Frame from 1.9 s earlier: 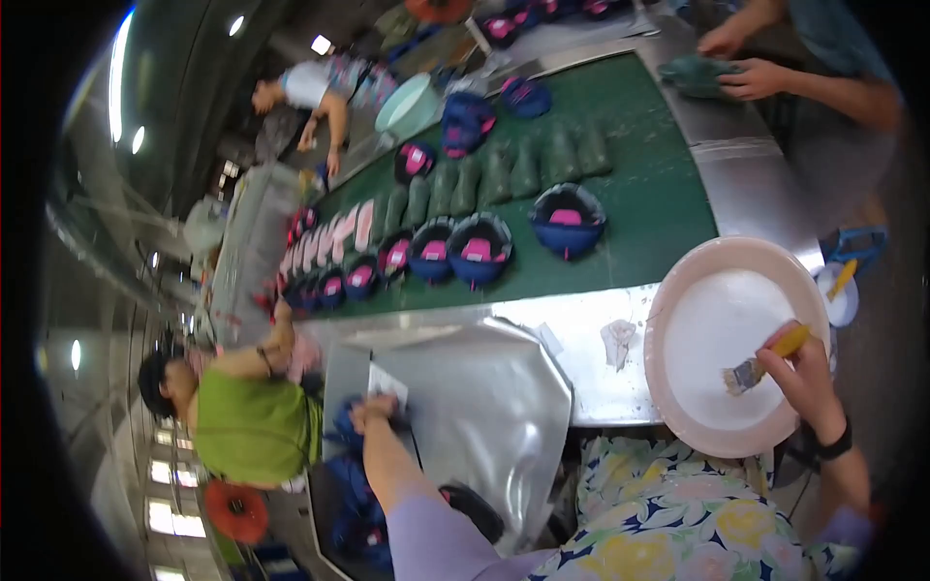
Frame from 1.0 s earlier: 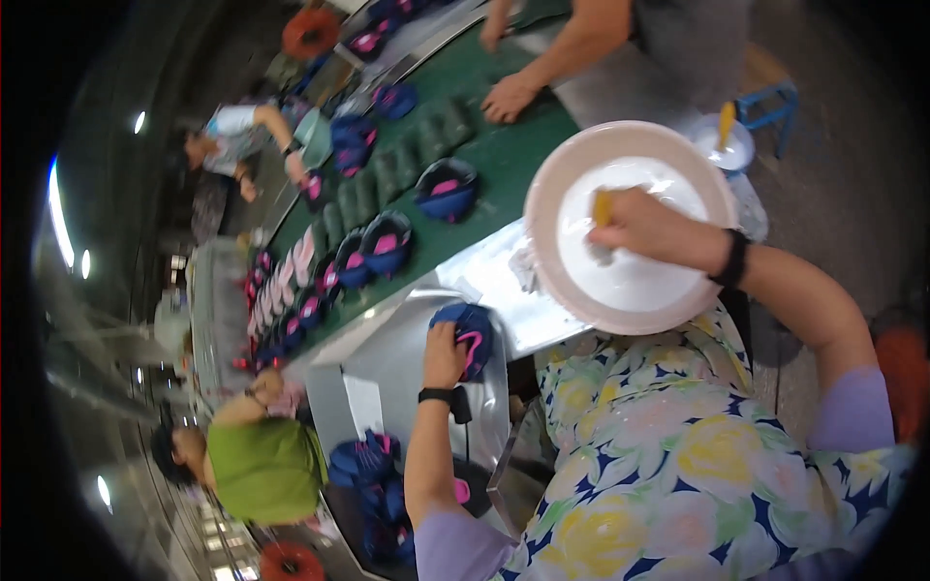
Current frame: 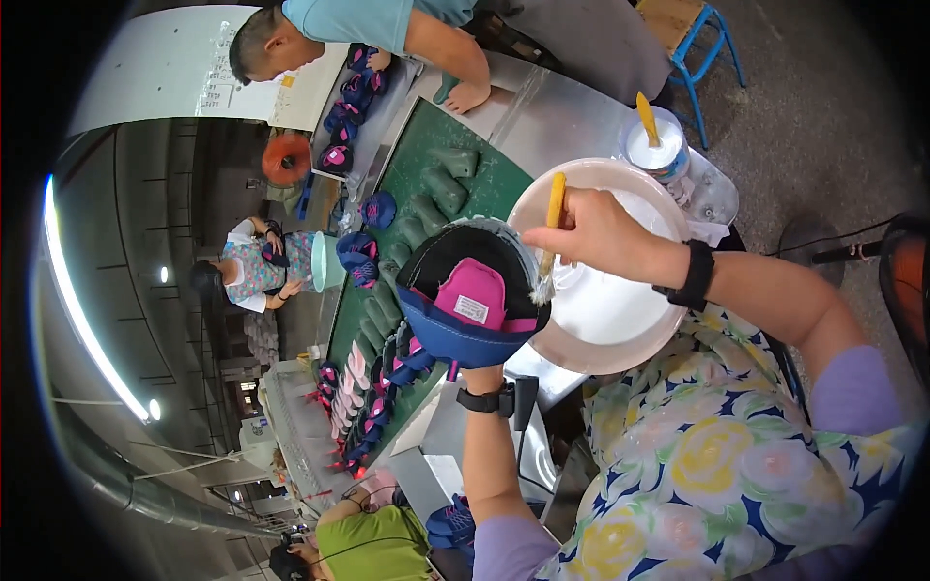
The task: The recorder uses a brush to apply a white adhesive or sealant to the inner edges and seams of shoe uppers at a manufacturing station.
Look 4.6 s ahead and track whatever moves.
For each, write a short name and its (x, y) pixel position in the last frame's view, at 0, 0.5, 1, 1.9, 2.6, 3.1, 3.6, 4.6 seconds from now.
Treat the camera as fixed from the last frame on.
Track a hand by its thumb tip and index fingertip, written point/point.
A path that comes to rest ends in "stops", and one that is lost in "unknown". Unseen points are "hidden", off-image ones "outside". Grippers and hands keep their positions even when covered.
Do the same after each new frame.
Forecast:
yellow-handled glue brush: (551, 232) (561, 248) (535, 290) (552, 295) (548, 349) (618, 244) (616, 229) (629, 270)
navy and pink shoe upper: (472, 295) (487, 327) (533, 358) (531, 354) (499, 338) (440, 272) (444, 265) (488, 332)
navy and pink shoe upper: hidden hidden (462, 225) (462, 225) (462, 225) (462, 225) (451, 220) (506, 377)
left hand: (496, 315)/(472, 294) (459, 335)/(464, 311) (514, 348)/(523, 328) (485, 352)/(488, 336) (468, 342)/(467, 331) (444, 283)/(442, 275) (483, 256)/(461, 232) (482, 393)/(471, 380)
right hand: (531, 242)/(551, 232) (552, 266)/(560, 246) (530, 316)/(536, 292) (549, 318)/(558, 296) (549, 382)/(550, 360) (611, 249)/(617, 241) (612, 237)/(614, 227) (626, 275)/(629, 264)

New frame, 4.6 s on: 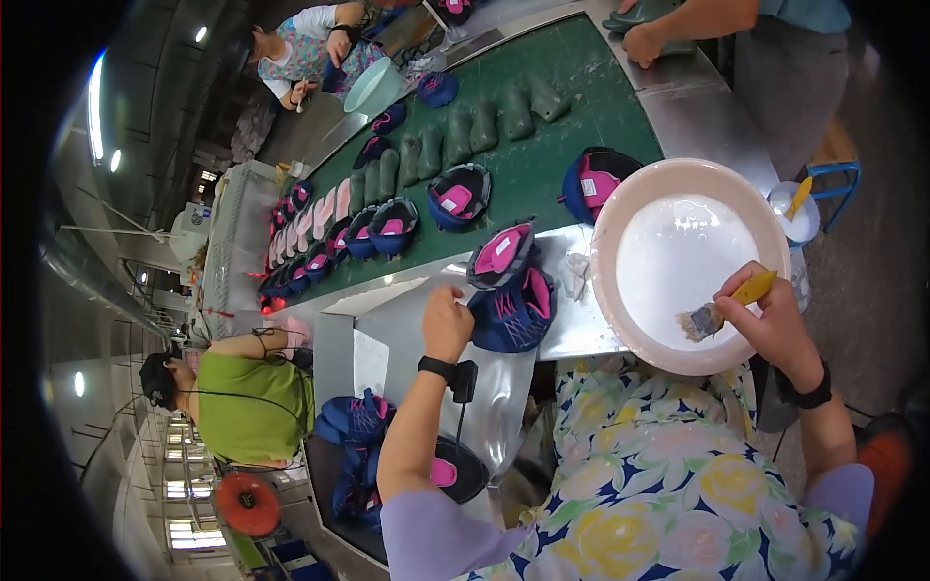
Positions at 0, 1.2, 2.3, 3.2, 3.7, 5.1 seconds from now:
yellow-handled glue brush: (727, 304) (736, 288) (729, 182) (744, 220) (680, 295) (704, 249)
navy and pink shoe upper: (501, 254) (524, 178) (477, 190) stops
navy and pink shoe upper: (510, 312) (538, 297) (637, 255) (594, 222) (620, 305) (656, 273)
left hand: (459, 310)/(456, 291) (518, 172)/(489, 146) (595, 212)/(597, 176) (537, 197)/(523, 162) (596, 250)/(594, 222) (629, 258)/(653, 265)
right hand: (723, 306)/(728, 299) (731, 291)/(738, 285) (718, 200)/(724, 186) (735, 222)/(735, 220) (691, 292)/(681, 277) (696, 264)/(701, 251)

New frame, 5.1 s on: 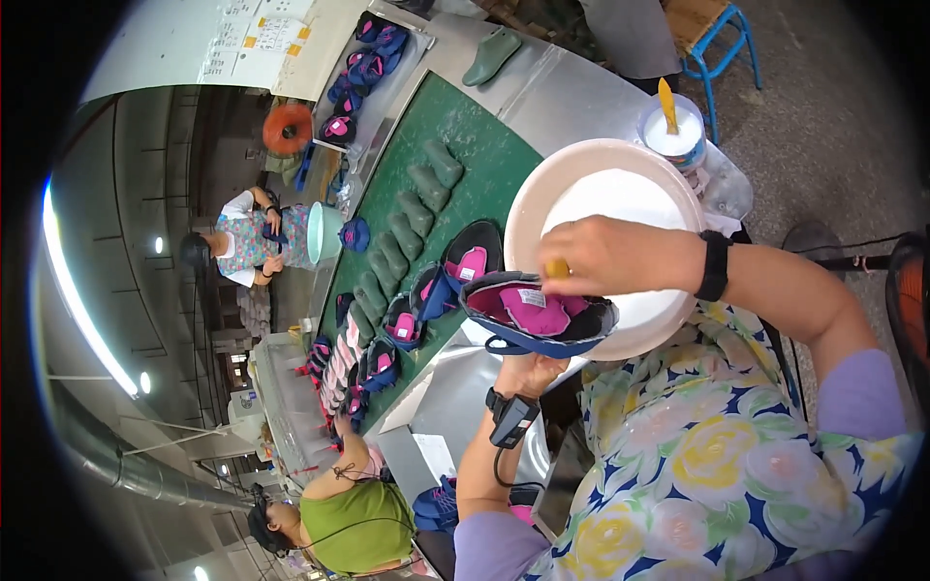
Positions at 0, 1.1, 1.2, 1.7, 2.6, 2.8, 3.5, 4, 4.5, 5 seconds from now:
yellow-handled glue brush: (557, 272) (560, 328) (555, 309) (613, 200) (607, 224) (604, 236) (526, 172) (581, 181) (601, 185) (577, 228)
navy and pink shoe upper: (536, 314) (488, 302) (484, 303) (402, 245) (384, 205) stops
navy and pink shoe upper: (472, 256) (472, 256) (472, 256) (472, 256) (486, 280) (509, 294) (500, 285) (496, 243) (512, 274) (552, 294)
left hand: (530, 300)/(557, 290) (457, 314)/(463, 300) (458, 320)/(463, 306) (410, 263)/(408, 254) (508, 325)/(490, 301) (514, 330)/(524, 303) (452, 275)/(449, 245) (505, 240)/(498, 214) (474, 276)/(503, 264) (537, 285)/(559, 273)
right hand: (554, 292)/(558, 274) (556, 334)/(556, 318) (554, 325)/(556, 309) (609, 204)/(611, 196) (600, 232)/(609, 224) (597, 254)/(607, 246) (530, 188)/(533, 171) (561, 187)/(584, 183) (592, 209)/(594, 188) (568, 250)/(570, 232)

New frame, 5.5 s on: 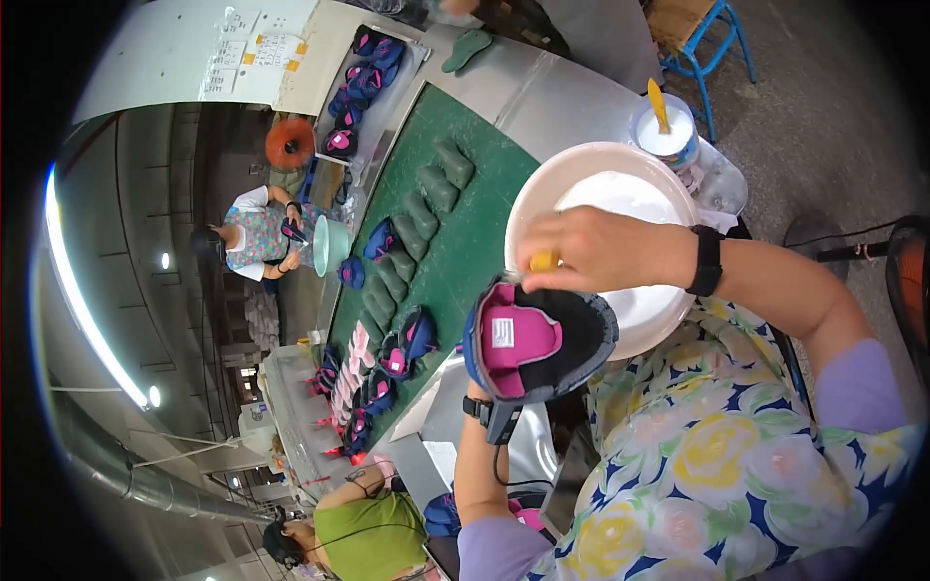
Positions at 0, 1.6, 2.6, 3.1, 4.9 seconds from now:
yellow-handled glue brush: (541, 264) (613, 214) (618, 270) (593, 264) (532, 266)
navy and pink shoe upper: (539, 338) (424, 255) (378, 234) stops
navy and pink shoe upper: hidden (395, 462) (437, 503) (447, 412) hidden
navy and pink shoe upper: hidden hidden (455, 522) (470, 440) hidden
left hand: (529, 353)/(509, 317) (432, 265)/(423, 260) (456, 501)/(438, 506) (474, 427)/(452, 406) unknown
right hand: (539, 285)/(549, 264) (603, 218)/(613, 212) (611, 264)/(615, 258) (581, 272)/(593, 265) (515, 287)/(530, 276)

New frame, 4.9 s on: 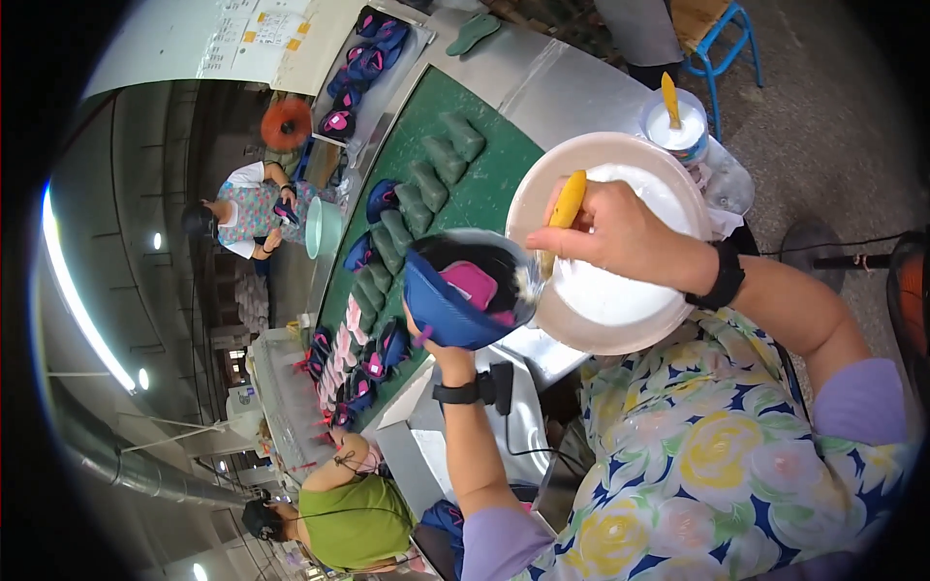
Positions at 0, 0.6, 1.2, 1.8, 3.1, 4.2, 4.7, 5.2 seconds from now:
yellow-handled glue brush: (557, 225) (541, 282) (549, 253) (588, 235) (595, 254) (568, 214) (541, 299) (559, 248)
navy and pink shoe upper: hidden hidden hidden (422, 313) (388, 331) stops
navy and pink shoe upper: hidden (458, 415) (458, 415) (458, 415) (465, 374) (478, 287) (541, 333) (538, 338)
right hand: (538, 246)/(553, 236) (533, 308)/(536, 285) (547, 281)/(550, 256) (584, 236)/(588, 229) (597, 273)/(594, 258) (553, 233)/(566, 216) (532, 316)/(534, 294) (554, 279)/(568, 259)

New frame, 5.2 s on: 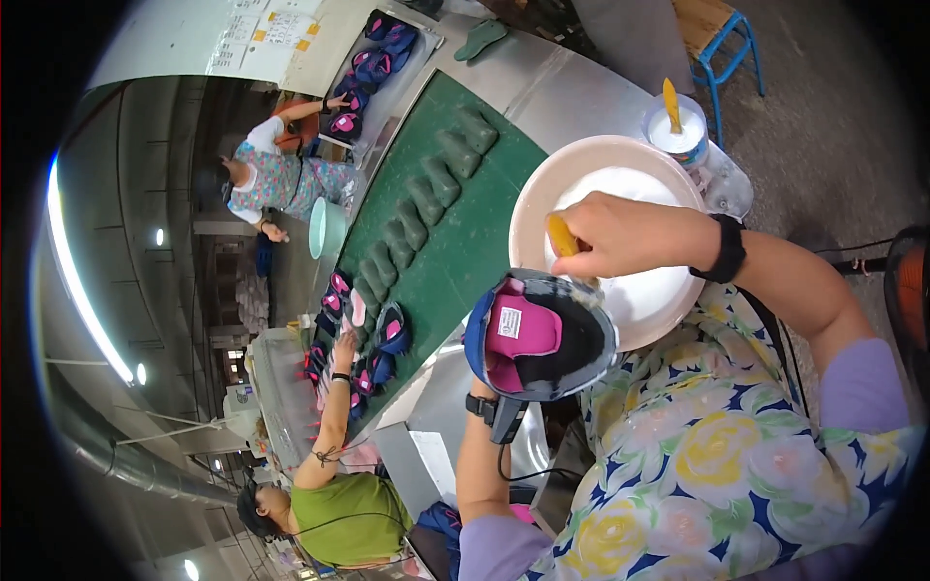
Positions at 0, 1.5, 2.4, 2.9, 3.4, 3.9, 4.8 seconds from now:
yellow-handled glue brush: (564, 244) (627, 195) (617, 251) (596, 234) (596, 251) (556, 191) (567, 235)
navy and pink shoe upper: (541, 336) (394, 316) stops
navy and pink shoe upper: hidden hidden (438, 406) (478, 404) (467, 367) (497, 293) (466, 282)
left hand: (475, 309)/(496, 284) (398, 380)/(380, 390) (426, 448)/(430, 425) (476, 422)/(473, 403) (414, 373)/(393, 357) (441, 306)/(414, 285) (451, 303)/(425, 285)
right hand: (558, 274)/(572, 255) (619, 187)/(623, 184) (610, 241)/(614, 233) (593, 233)/(600, 227) (605, 270)/(600, 254) (544, 216)/(567, 192) (550, 251)/(568, 238)

